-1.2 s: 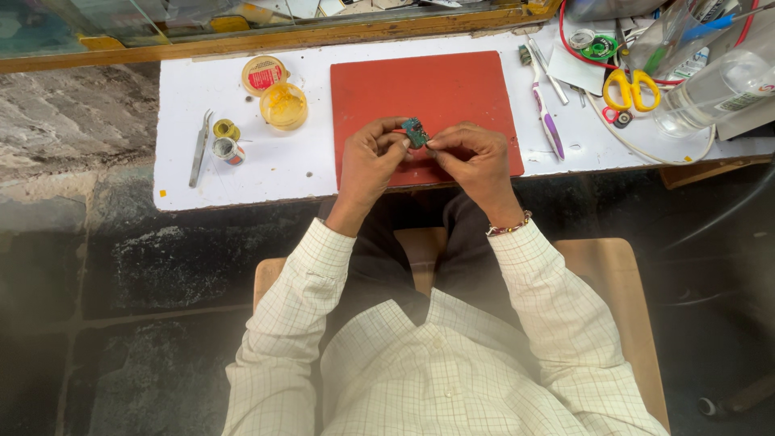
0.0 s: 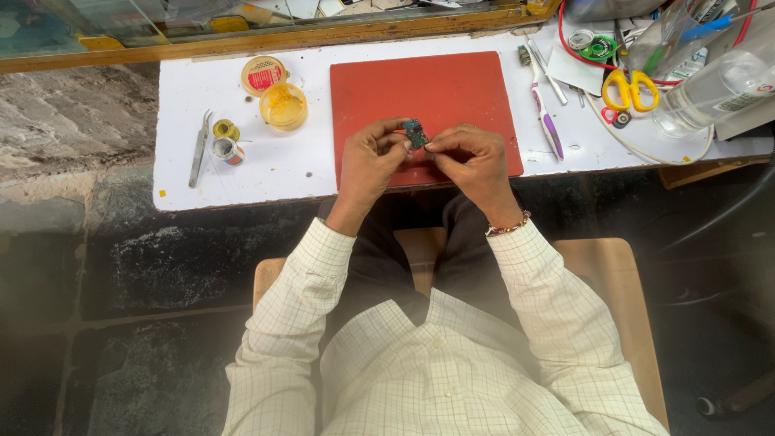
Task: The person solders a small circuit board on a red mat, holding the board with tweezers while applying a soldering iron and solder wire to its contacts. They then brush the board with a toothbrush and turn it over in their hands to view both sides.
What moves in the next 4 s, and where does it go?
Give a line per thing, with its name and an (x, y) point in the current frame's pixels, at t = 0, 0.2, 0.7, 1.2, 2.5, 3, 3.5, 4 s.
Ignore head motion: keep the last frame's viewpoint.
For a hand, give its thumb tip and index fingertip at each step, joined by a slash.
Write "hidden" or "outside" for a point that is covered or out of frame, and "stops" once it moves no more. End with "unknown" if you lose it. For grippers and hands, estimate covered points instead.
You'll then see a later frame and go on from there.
small green circuit board: (414, 133) (414, 134) (414, 134) (414, 134) (428, 137) (429, 139) stops
left hand: (406, 141)/(408, 120) (404, 140)/(408, 121) (406, 142)/(410, 121) (404, 139)/(409, 121) (421, 157)/(425, 116) (422, 158)/(428, 117) stops
right hand: (431, 152)/(430, 148) (432, 153)/(429, 149) (432, 154)/(429, 149) (431, 154)/(429, 149) (431, 145)/(427, 114) stops

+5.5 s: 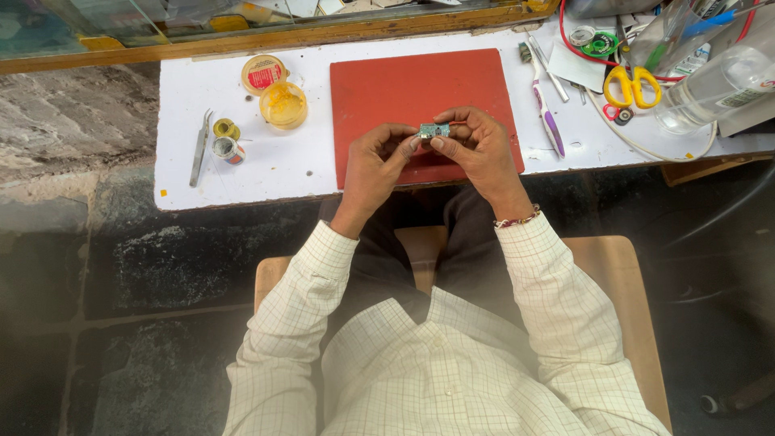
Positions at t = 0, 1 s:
small green circuit board: (434, 131) (521, 97)
right hand: (436, 139)/(438, 119) (508, 99)/(535, 87)

